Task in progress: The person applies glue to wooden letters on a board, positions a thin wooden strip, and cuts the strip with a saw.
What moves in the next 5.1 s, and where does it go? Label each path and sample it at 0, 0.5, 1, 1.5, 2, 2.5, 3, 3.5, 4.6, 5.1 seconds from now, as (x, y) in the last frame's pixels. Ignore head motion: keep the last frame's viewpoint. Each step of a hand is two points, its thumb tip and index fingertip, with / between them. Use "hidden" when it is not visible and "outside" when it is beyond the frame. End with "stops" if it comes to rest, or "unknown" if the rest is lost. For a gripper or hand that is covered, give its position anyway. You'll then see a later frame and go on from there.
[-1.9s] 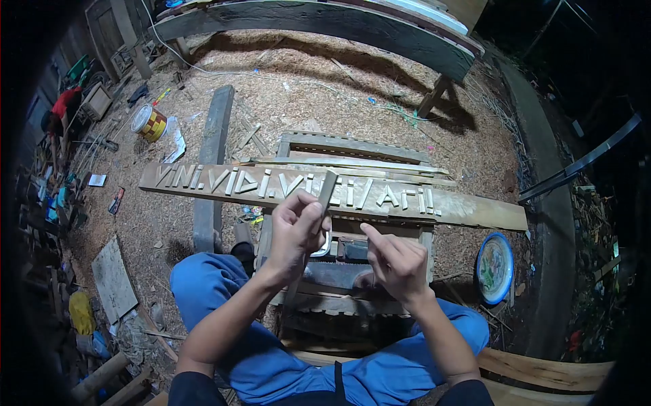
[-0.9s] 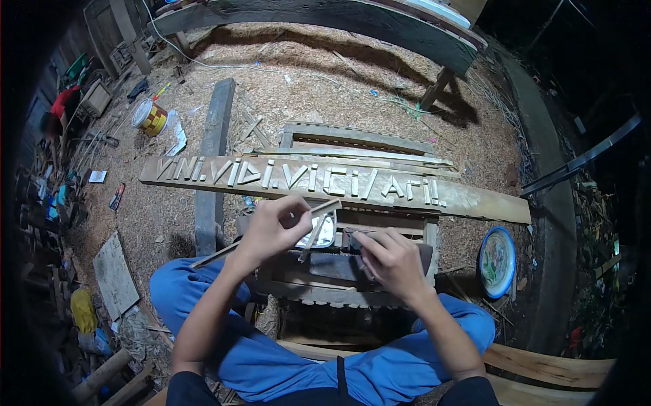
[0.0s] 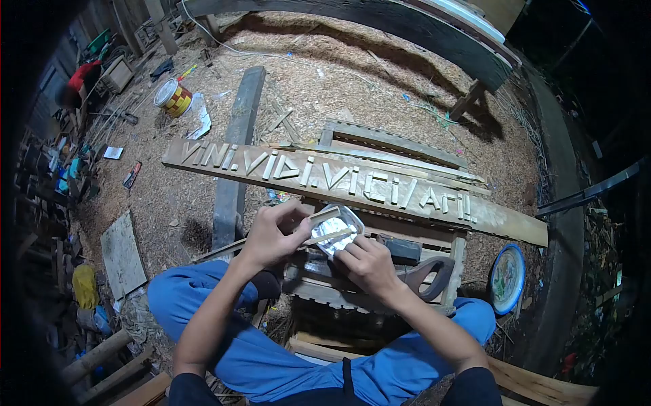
long thin wooden strip: (262, 235) (265, 235) (280, 247) (316, 255) (323, 258) (316, 254) (290, 259) (289, 268) (413, 279) (405, 266)
hand saw with brown handle: (392, 280) (392, 280) (371, 277) (394, 280) (399, 281) (403, 278) (392, 277) (391, 244) (492, 318) (489, 325)
left hand: (311, 219)/(306, 217) (311, 221)/(306, 215) (335, 234)/(326, 230) (371, 247)/(363, 240) (376, 253)/(366, 247) (364, 244)/(354, 243) (333, 249)/(327, 247) (335, 261)/(327, 257) (464, 279)/(458, 271) (461, 273)/(455, 265)
right hand: (345, 259)/(340, 252) (337, 263)/(336, 254) (375, 278)/(377, 267) (406, 297)/(413, 267) (411, 296)/(420, 262) (427, 289)/(426, 267) (428, 286)/(424, 268) (430, 281)/(429, 262) (457, 352)/(469, 342) (452, 355)/(467, 342)

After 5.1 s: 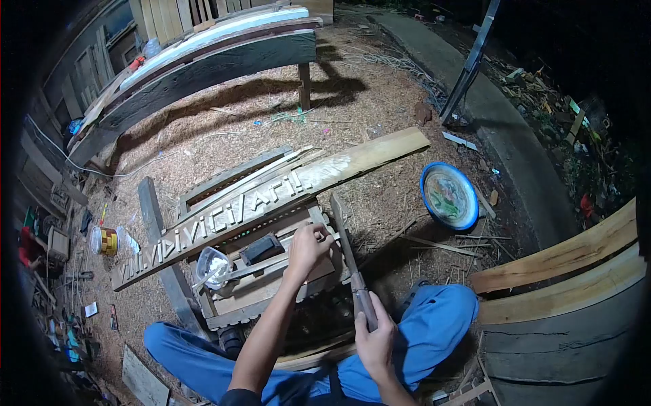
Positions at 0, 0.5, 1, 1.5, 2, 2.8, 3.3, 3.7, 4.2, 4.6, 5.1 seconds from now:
left hand: (330, 235)/(324, 231) (330, 235)/(324, 232) (338, 236)/(333, 232) (336, 248)/(334, 234) (336, 245)/(333, 238) stops
right hand: (362, 311)/(372, 291) (345, 316)/(357, 293) (353, 311)/(366, 290) (353, 305)/(365, 287) (360, 300)/(370, 280) (367, 307)/(376, 289) (366, 306)/(375, 287) (364, 301)/(371, 283) (369, 290)/(371, 276) (365, 279)/(367, 264) (366, 279)/(367, 264)

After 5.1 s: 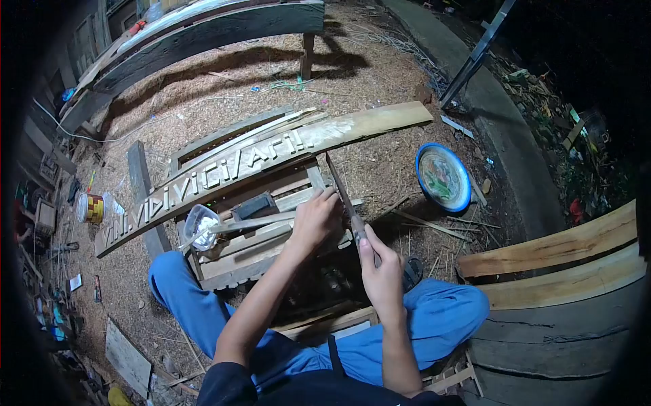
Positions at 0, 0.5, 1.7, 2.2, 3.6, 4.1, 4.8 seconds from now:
hand saw with brown handle: (352, 215) (354, 217) (354, 216) (365, 235) (355, 216) (358, 223) (359, 229)
left hand: (338, 210)/(337, 200) (338, 211)/(336, 200) (337, 216)/(337, 199) (333, 214)/(333, 204) (334, 223)/(339, 214) (335, 217)/(334, 210) (329, 218)/(324, 212)
right hand: (368, 240)/(369, 226) (368, 244)/(372, 229) (368, 241)/(371, 228) (382, 264)/(385, 250) (368, 239)/(374, 226) (372, 248)/(375, 233) (373, 255)/(377, 243)

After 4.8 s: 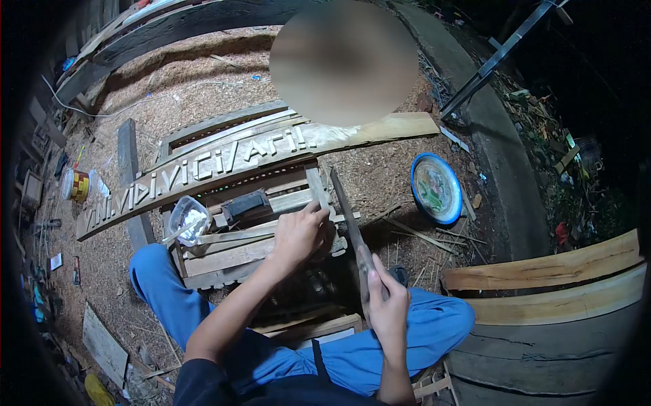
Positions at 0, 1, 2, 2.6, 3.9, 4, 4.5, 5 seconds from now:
hand saw with brown handle: (358, 240) (356, 229) (361, 247) (358, 235) (372, 256) (373, 260) (366, 238) (371, 243)
right hand: (372, 269)/(375, 255) (372, 257)/(370, 242) (378, 279)/(379, 264) (373, 261)/(372, 245) (394, 289)/(393, 275) (394, 289)/(394, 277) (384, 260)/(383, 247) (394, 265)/(392, 250)

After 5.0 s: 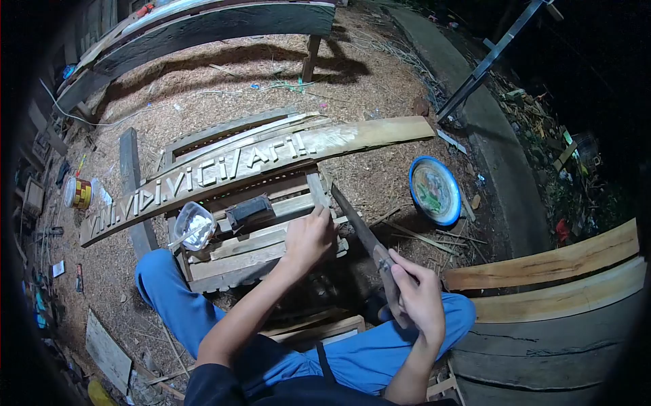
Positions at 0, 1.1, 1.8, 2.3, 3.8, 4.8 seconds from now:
hand saw with brown handle: (371, 243) (377, 242) (382, 244) (363, 224) (365, 226) (384, 248)
right hand: (394, 262)/(391, 249) (400, 257)/(397, 247) (402, 255)/(399, 247) (379, 237)/(379, 228) (381, 246)/(380, 236) (410, 272)/(406, 263)

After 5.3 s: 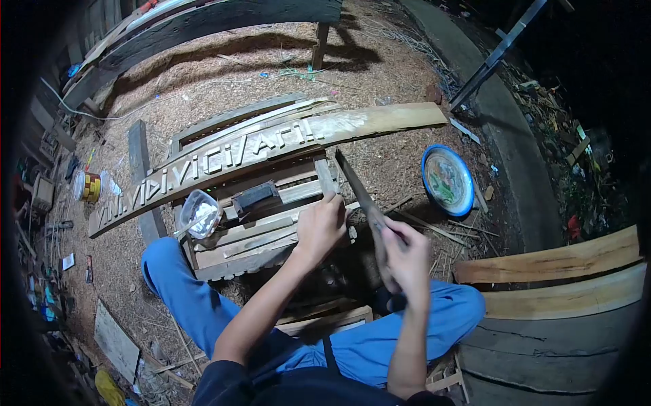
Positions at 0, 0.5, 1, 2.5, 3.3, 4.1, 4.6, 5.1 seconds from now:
hand saw with brown handle: (370, 211) (374, 212) (389, 228) (369, 202) (371, 205) (371, 205) (376, 217) (380, 224)
right hand: (386, 228)/(385, 222) (393, 231)/(391, 221) (408, 245)/(404, 235) (386, 226)/(382, 219) (390, 221)/(385, 215) (389, 224)/(384, 216) (397, 237)/(392, 230) (402, 247)/(398, 241)

